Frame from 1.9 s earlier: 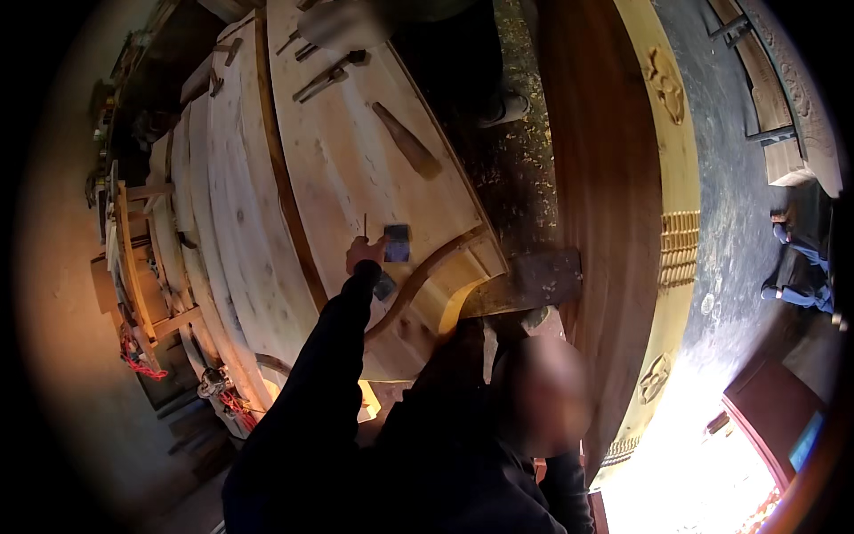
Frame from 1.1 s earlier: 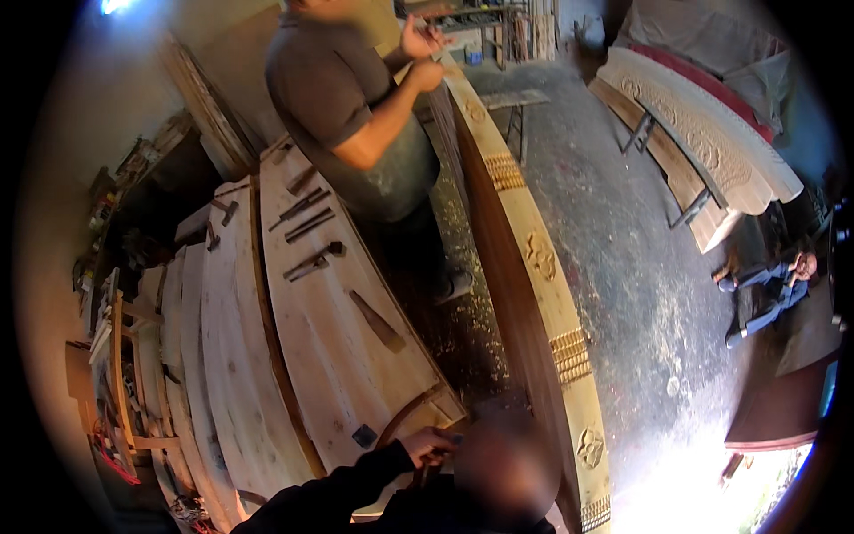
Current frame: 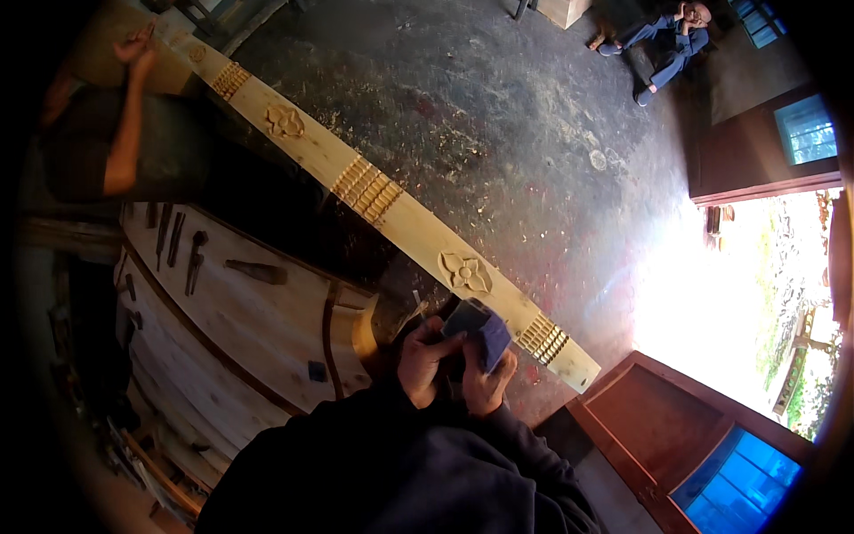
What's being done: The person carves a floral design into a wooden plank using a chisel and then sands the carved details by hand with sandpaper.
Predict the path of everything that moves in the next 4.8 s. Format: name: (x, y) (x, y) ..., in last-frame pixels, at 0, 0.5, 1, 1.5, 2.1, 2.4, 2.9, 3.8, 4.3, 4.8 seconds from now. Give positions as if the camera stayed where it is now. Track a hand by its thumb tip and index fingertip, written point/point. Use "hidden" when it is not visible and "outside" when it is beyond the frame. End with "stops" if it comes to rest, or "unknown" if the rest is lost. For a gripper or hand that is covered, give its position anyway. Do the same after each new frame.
grey-blue sandpaper sheet: (480, 334) (501, 293) (498, 288) (505, 284) (503, 261) (495, 259) (495, 255) (493, 258) (488, 256) (522, 305)
narrow wooden-handled chisel: (424, 334) (360, 174) (376, 170) stops
left hand: (464, 335)/(454, 330) (392, 153)/(364, 137) (410, 150)/(396, 149) stops
right hand: (464, 341)/(471, 320) (494, 292)/(498, 275) (483, 285)/(490, 270) (487, 278)/(494, 264) (485, 267)/(491, 250) (481, 266)/(484, 245) (482, 262)/(482, 241) (474, 267)/(475, 254) (468, 265)/(466, 245) (497, 297)/(503, 288)

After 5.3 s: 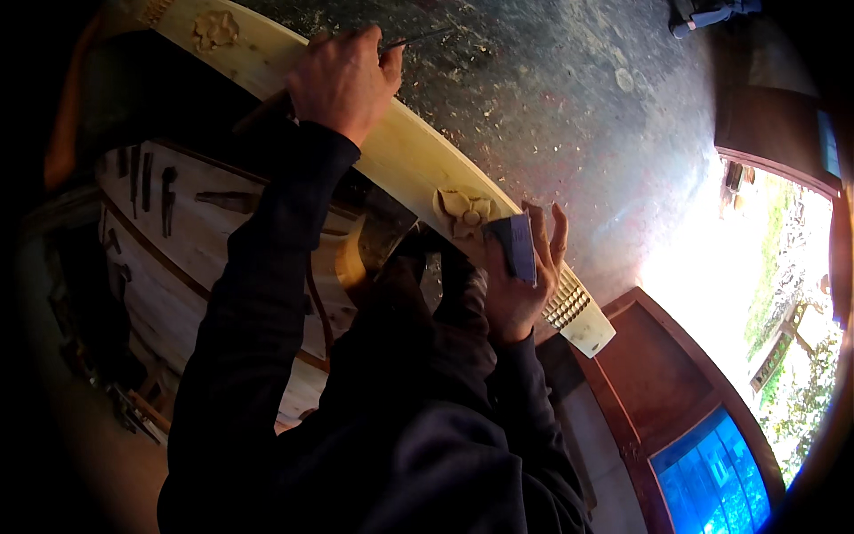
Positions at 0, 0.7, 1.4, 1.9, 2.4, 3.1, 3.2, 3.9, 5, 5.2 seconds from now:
grey-blue sandpaper sheet: (514, 246) (510, 221) (490, 323) (475, 292) (484, 273) (492, 280) (492, 281) (477, 285) (494, 281) (499, 286)
narrow wooden-handled chisel: (340, 73) (340, 76) (337, 113) (386, 282) (389, 291) (348, 83) (356, 85) (364, 92) stops
left hand: (394, 47)/(369, 50) (392, 48)/(367, 52) (407, 94)/(382, 98) (450, 274)/(448, 268) (450, 285)/(448, 277) (405, 54)/(390, 44) (410, 55)/(397, 45) (416, 69)/(400, 62) (422, 67)/(400, 62) (422, 65)/(399, 62)
right hand: (496, 237)/(507, 223) (491, 231)/(503, 205) (511, 296)/(513, 273) (501, 293)/(522, 267) (464, 327)/(464, 299) (520, 273)/(506, 239) (519, 271)/(505, 238) (501, 261)/(483, 235) (510, 258)/(488, 233) (514, 260)/(495, 234)

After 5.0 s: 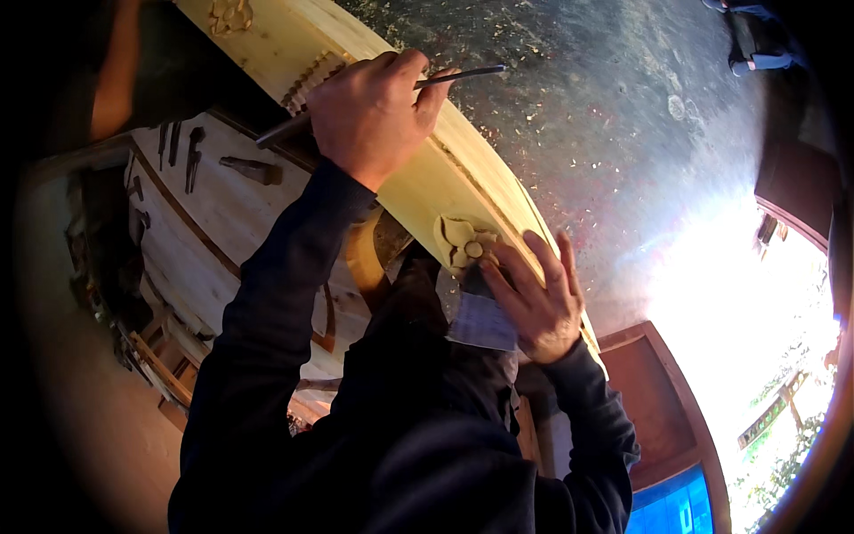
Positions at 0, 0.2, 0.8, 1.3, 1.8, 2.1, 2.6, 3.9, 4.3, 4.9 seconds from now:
grey-blue sandpaper sheet: (483, 312) (487, 318) (475, 307) (476, 308) (474, 338) (464, 309) (474, 314) (425, 294) stops
right hand: (505, 291)/(487, 263) (508, 294)/(493, 265) (504, 295)/(493, 265) (504, 298)/(493, 266) (505, 320)/(502, 298) (500, 298)/(494, 270) (503, 299)/(492, 268) (463, 290)/(466, 260) stops

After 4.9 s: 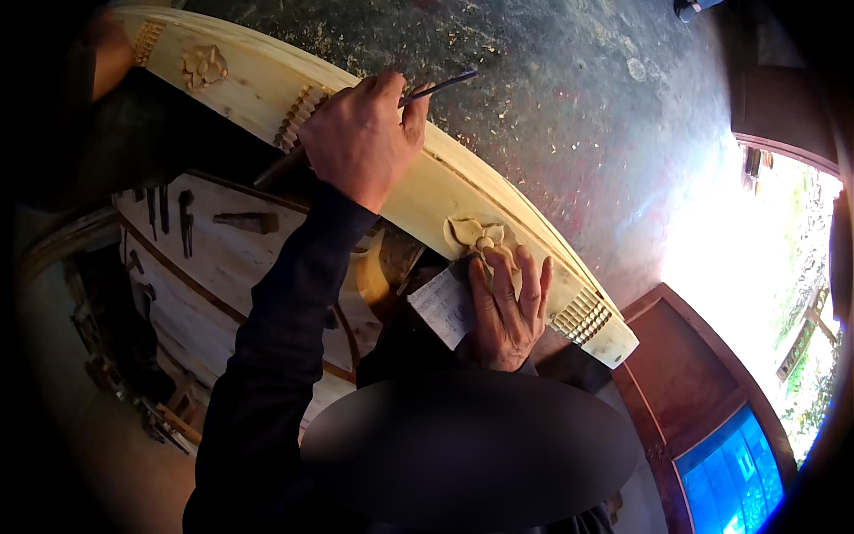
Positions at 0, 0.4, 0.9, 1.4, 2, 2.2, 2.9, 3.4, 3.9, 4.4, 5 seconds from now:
grey-blue sandpaper sheet: (444, 300) (444, 295) (462, 270) (471, 265) (499, 324) (498, 313) (501, 312) (507, 312) (495, 292) (496, 278) (526, 285)
narrow wooden-handled chisel: (363, 120) (362, 125) (384, 134) (383, 137) (375, 127) (372, 127) (374, 125) (365, 127) (361, 137) (381, 131) (394, 160)
long wooden plank with carved flowers: (204, 68) (206, 68) (238, 65) (237, 68) (217, 69) (213, 69) (210, 70) (203, 75) (203, 81) (219, 88) (253, 57)
left hand: (424, 90)/(392, 102) (421, 92)/(398, 92) (446, 106)/(420, 111) (446, 100)/(420, 112) (430, 96)/(406, 101) (425, 97)/(404, 98) (423, 95)/(403, 96) (415, 95)/(397, 98) (418, 99)/(395, 108) (422, 100)/(397, 117) (425, 124)/(408, 123)
right hand: (481, 288)/(475, 259) (485, 286)/(478, 255) (506, 267)/(487, 235) (510, 268)/(491, 233) (533, 309)/(526, 283) (537, 297)/(525, 270) (528, 293)/(513, 264) (541, 290)/(521, 262) (528, 280)/(507, 241) (523, 274)/(513, 229) (514, 304)/(513, 285)

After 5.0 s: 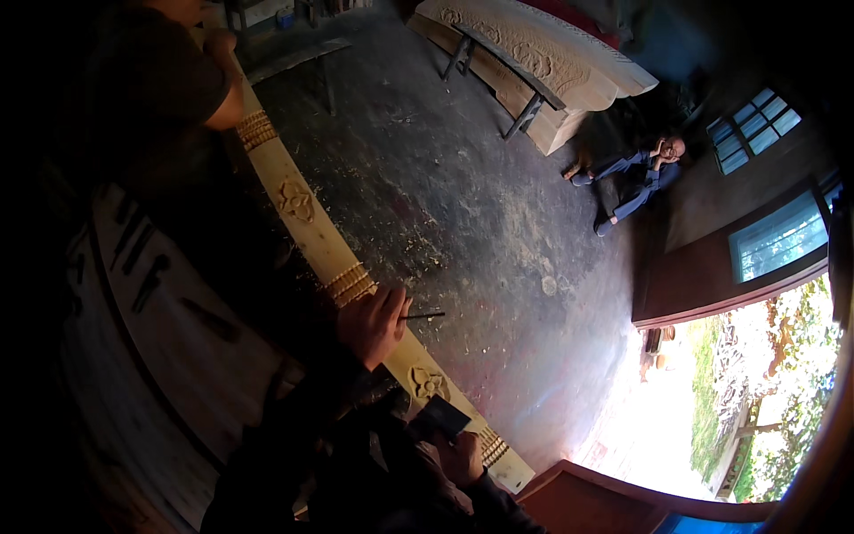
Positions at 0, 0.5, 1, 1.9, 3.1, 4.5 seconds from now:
grey-blue sandpaper sheet: (439, 422) hidden hidden hidden hidden (244, 394)
narrow wooden-handled chisel: (380, 320) hidden hidden (253, 402) hidden (322, 372)
long wooden plank with carved flowers: (295, 202) (310, 199) (318, 198) (346, 199) (313, 218) (302, 206)
left hand: (403, 306)/(396, 302) (343, 429)/(340, 423) (275, 406)/(275, 406) (257, 388)/(260, 389) (249, 344)/(269, 347) (282, 318)/(334, 330)
right hand: (430, 434)/(429, 422) (356, 434)/(354, 434) (376, 398)/(370, 387) (441, 343)/(443, 337) (424, 364)/(426, 351) (298, 367)/(308, 330)

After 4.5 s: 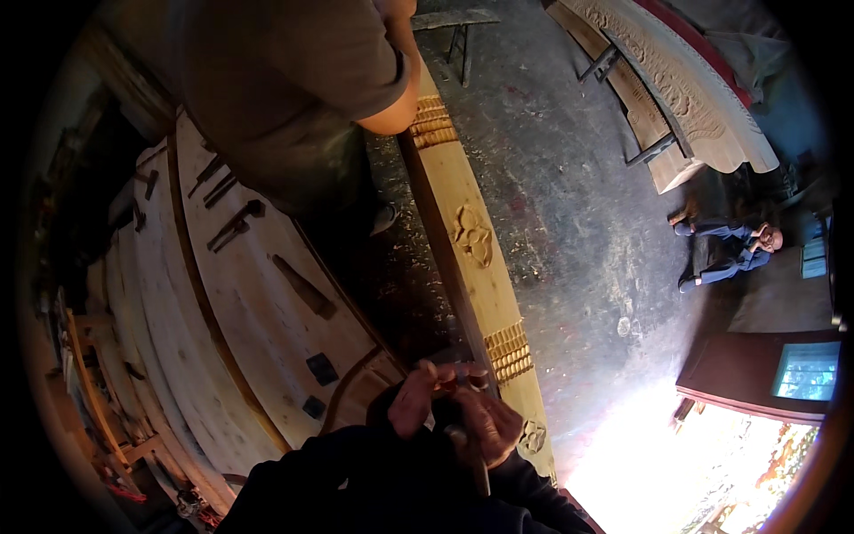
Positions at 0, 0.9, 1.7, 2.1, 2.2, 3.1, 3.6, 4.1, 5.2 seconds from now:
narrow wooden-handled chisel: (470, 434) (551, 414) (509, 418) (465, 361) (462, 349) (437, 319) (438, 321) (439, 319) (445, 325)
long wooden plank with carved flowers: (472, 235) (485, 216) (472, 237) stops
left hand: (428, 358)/(472, 375) (381, 416)/(374, 415) (416, 367)/(414, 344) (459, 310)/(478, 283) (461, 303)/(478, 277) (468, 286)/(468, 265) (463, 283)/(466, 266) stops
right hand: (443, 421)/(463, 389) (552, 386)/(551, 379) (509, 377)/(520, 359) (450, 354)/(463, 329) (459, 345)/(468, 322) (388, 354)/(415, 357) (385, 359)/(413, 356) (388, 358)/(413, 353) (406, 363)/(423, 357)

